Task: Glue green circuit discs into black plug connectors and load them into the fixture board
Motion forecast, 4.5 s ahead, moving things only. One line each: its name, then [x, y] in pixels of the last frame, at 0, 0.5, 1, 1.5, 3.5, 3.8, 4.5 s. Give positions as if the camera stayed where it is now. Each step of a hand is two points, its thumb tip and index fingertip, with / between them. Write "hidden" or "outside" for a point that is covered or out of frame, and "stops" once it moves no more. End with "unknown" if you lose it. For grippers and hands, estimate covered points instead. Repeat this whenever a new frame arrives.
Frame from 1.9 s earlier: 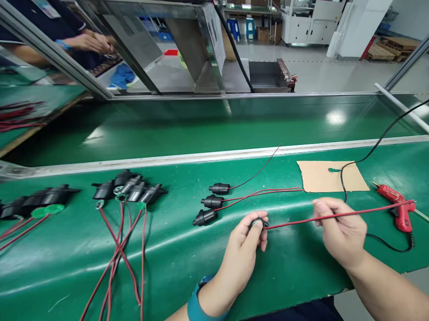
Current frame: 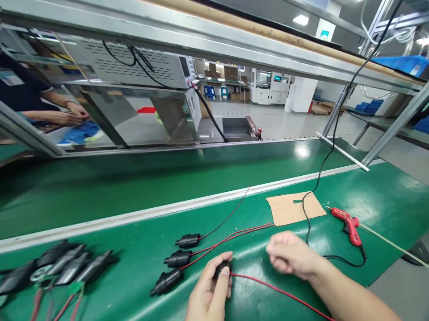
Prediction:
black plug connector with red wire: [223, 270] [207, 262] [203, 263] [217, 266] [167, 238] stops
black plug connector with red wire: [19, 277] [19, 277] [19, 277] [19, 277] outside outside [221, 254]
left hand: [226, 264]/[227, 253] [207, 255]/[214, 244] [197, 260]/[208, 244] [219, 269]/[217, 253] outside outside [221, 244]/[228, 243]
right hand: [267, 246]/[276, 258] [307, 210]/[297, 212] [264, 253]/[261, 251] [243, 251]/[239, 260] unknown

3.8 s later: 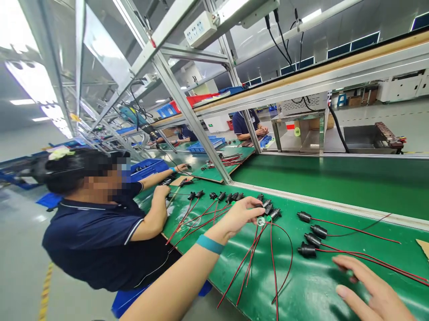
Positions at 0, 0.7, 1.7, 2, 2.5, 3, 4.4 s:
black plug connector with red wire: [258, 210] outside outside outside [427, 299] [387, 283] [356, 280]
left hand: [268, 210]/[263, 206] [375, 251]/[375, 255] [379, 290]/[359, 266] [375, 300]/[351, 268] [370, 272]/[366, 265] [362, 273]/[362, 278] [348, 257]/[348, 267]
right hand: [334, 290]/[328, 258] [400, 280]/[397, 291] [380, 238]/[385, 267] [359, 256]/[370, 261] [387, 254]/[388, 260] [403, 283]/[394, 281] unknown

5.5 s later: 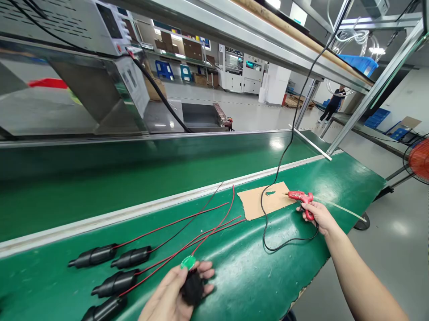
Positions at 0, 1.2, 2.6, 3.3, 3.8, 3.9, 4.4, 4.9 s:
black plug connector with red wire: [192, 286] [249, 220] [207, 279] [209, 283] stops
red hot glue gun: [304, 201] [309, 188] [252, 246] [250, 250] stops
left hand: [201, 258]/[200, 260] [244, 212]/[244, 213] [208, 259]/[218, 263] [207, 265]/[216, 272] [207, 265]/[215, 275] stops
right hand: [300, 201]/[301, 207] [309, 196]/[309, 189] [253, 259]/[250, 266] [254, 267]/[240, 253] [252, 267]/[246, 268] [252, 267]/[249, 272] [251, 267]/[244, 267] [253, 266]/[252, 270]

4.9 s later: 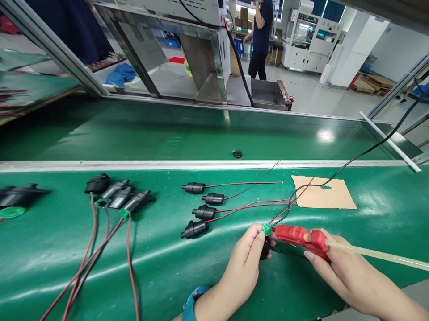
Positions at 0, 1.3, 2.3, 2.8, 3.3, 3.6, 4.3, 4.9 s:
red hot glue gun: [305, 239] [307, 242] [361, 231] [386, 225] stops
left hand: [266, 231]/[268, 242] [267, 233]/[269, 247] [260, 226]/[266, 235] [260, 226]/[265, 240] [265, 234]/[272, 246] [268, 238]/[273, 236] [273, 247]/[277, 241] [268, 247]/[276, 244]

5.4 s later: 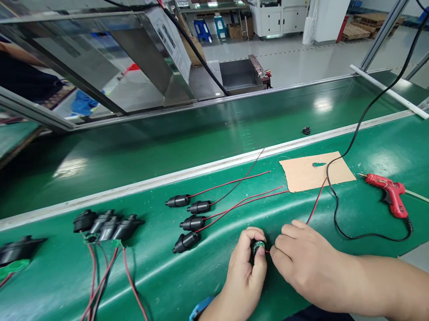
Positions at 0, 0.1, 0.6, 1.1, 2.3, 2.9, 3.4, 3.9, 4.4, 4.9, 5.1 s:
black plug connector with red wire: [258, 249] [259, 248] [261, 251] [255, 248] [248, 257] [242, 242] [247, 243] [244, 242] [241, 245] [245, 243] [246, 242]
left hand: [260, 245]/[266, 243] [260, 246]/[266, 244] [264, 246]/[267, 246] [260, 243]/[260, 240] [250, 251]/[253, 247] [244, 236]/[245, 235] [250, 238]/[252, 236] [243, 237]/[247, 232] [245, 252]/[242, 232] [251, 251]/[251, 235] [250, 248]/[253, 234]
right hand: [280, 255]/[277, 261] [279, 257]/[278, 262] [271, 263]/[275, 264] [272, 256]/[264, 239] [266, 263]/[258, 249] [308, 223]/[312, 249] [257, 241]/[259, 251] [278, 211]/[271, 210] [280, 212]/[274, 210] [273, 222]/[287, 236] [274, 220]/[287, 235]

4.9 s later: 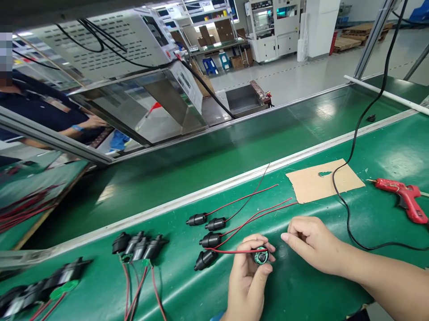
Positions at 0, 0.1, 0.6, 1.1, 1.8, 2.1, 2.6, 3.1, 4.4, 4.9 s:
black plug connector with red wire: [260, 256] [261, 255] [259, 260] [267, 260] [268, 260] [268, 252] outside outside hidden hidden
left hand: [266, 264]/[265, 248] [265, 261]/[266, 247] [257, 257]/[262, 249] [267, 257]/[268, 249] [272, 254]/[269, 248] [269, 252]/[274, 242] outside outside unknown
right hand: [285, 234]/[299, 247] [285, 232]/[299, 246] [282, 247]/[283, 253] [284, 247]/[283, 254] [284, 248]/[283, 253] [287, 230]/[305, 249] [274, 302]/[251, 301] outside unknown

